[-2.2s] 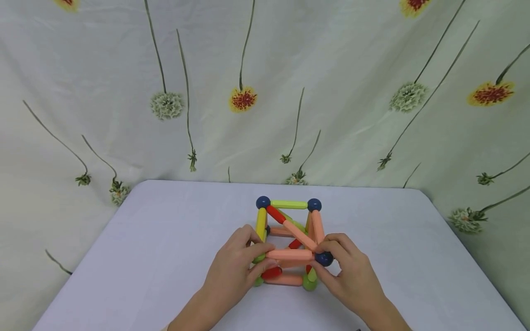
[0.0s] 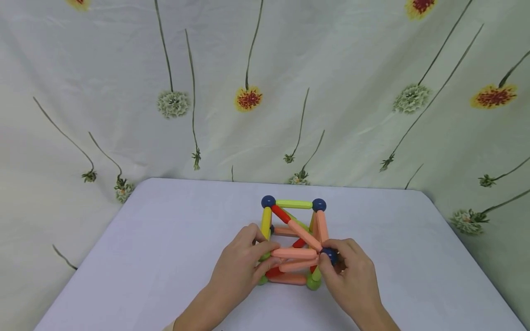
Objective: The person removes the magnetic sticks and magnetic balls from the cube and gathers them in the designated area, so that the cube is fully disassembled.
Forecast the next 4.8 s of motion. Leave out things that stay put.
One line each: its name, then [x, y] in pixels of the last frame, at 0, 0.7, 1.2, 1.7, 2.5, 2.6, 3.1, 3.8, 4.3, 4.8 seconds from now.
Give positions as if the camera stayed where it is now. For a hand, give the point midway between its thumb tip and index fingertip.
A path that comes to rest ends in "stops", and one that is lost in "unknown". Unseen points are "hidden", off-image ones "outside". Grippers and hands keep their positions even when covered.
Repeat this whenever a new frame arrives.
dark blue magnetic ball: [330, 257] [331, 258] [336, 259] [337, 262] [337, 266] [339, 266] [344, 263] [354, 255] [387, 230] [374, 222]
long pink magnetic stick: [305, 235] [307, 237] [308, 242] [309, 243] [311, 244] [312, 245] [318, 240] [326, 237] [352, 224] [357, 238]
long pink magnetic stick: [298, 265] [301, 262] [303, 267] [305, 268] [308, 268] [309, 267] [314, 261] [323, 260] [357, 250] [376, 259]
right hand: [312, 250] [312, 253] [315, 253] [316, 253] [320, 265] [321, 265] [323, 261] [331, 253] [362, 224] [354, 218]

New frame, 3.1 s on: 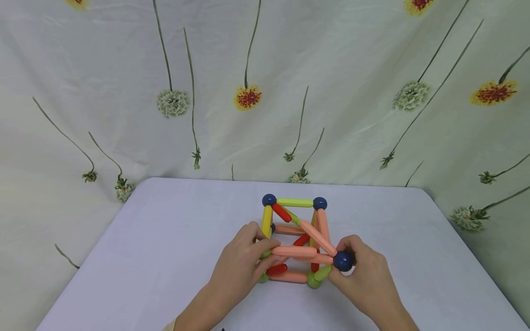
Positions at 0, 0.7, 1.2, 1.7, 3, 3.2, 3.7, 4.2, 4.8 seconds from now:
dark blue magnetic ball: [344, 261] [354, 253] [387, 228] [375, 220] [344, 206] stops
long pink magnetic stick: [318, 238] [326, 235] [351, 221] [356, 235] hidden hidden hidden hidden hidden
long pink magnetic stick: [314, 259] [323, 258] [356, 247] [375, 256] hidden hidden hidden hidden hidden
right hand: [323, 259] [331, 250] [362, 222] [354, 216] [334, 207] stops

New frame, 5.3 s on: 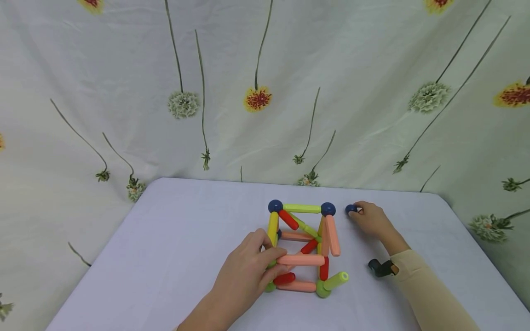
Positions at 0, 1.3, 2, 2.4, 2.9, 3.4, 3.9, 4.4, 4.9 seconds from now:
long pink magnetic stick: hidden hidden hidden [385, 235] [382, 276] [360, 319] [360, 329] stops
long pink magnetic stick: hidden hidden hidden [431, 327] [431, 327] [431, 327] [431, 327] [421, 330] [374, 330]
right hand: [341, 209] [339, 208] [342, 210] [359, 220] [358, 260] [337, 300] [390, 284] [396, 306] [355, 309]

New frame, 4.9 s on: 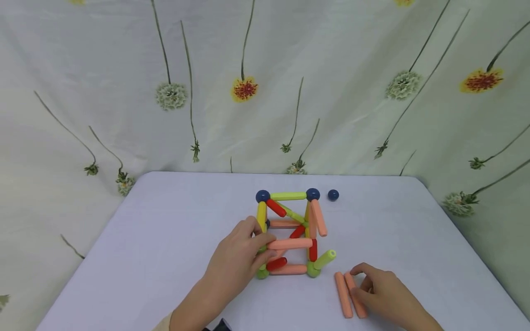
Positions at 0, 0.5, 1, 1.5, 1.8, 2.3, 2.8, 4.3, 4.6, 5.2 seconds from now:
long lime green magnetic stick: [325, 260] [325, 260] [328, 260] [341, 255] [349, 257] [366, 281] [358, 295] [349, 297] stops
long pink magnetic stick: [320, 218] [320, 218] [320, 218] [320, 218] [320, 218] [320, 218] [320, 218] [312, 204] [315, 205] [338, 235]
right hand: [341, 283] [308, 266] [304, 266] [319, 259] [333, 251] [348, 275] [338, 286] [300, 200] [301, 200] [319, 222]

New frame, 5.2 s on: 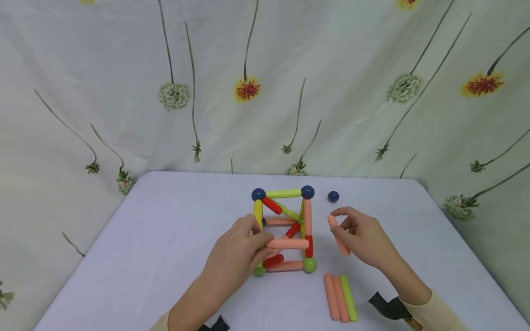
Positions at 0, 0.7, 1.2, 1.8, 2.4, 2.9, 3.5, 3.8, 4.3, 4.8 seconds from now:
long pink magnetic stick: [339, 235] [364, 293] [359, 295] [355, 291] stops
long pink magnetic stick: [287, 244] [287, 244] [287, 244] [287, 244] [294, 240] [326, 228] [375, 264] [378, 281] [366, 292] [357, 291]
right hand: [320, 223] [341, 277] [338, 278] [298, 242] [290, 237] [322, 228] [369, 270] [367, 287] [350, 294] [348, 278]

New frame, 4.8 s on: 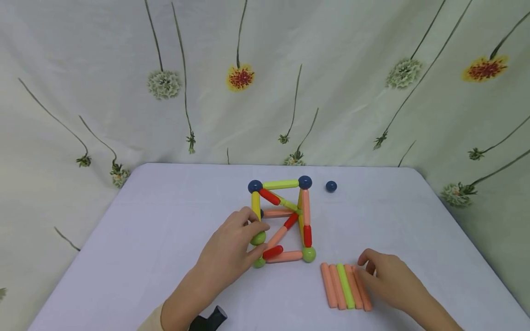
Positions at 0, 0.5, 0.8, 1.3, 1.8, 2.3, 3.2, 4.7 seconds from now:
short red magnetic stick: [273, 252] [273, 252] [271, 254] [269, 261] [271, 259] [292, 244] [390, 214] [403, 221]
right hand: [345, 269] [281, 252] [261, 256] [255, 262] [254, 259] [272, 241] [378, 213] [304, 194]

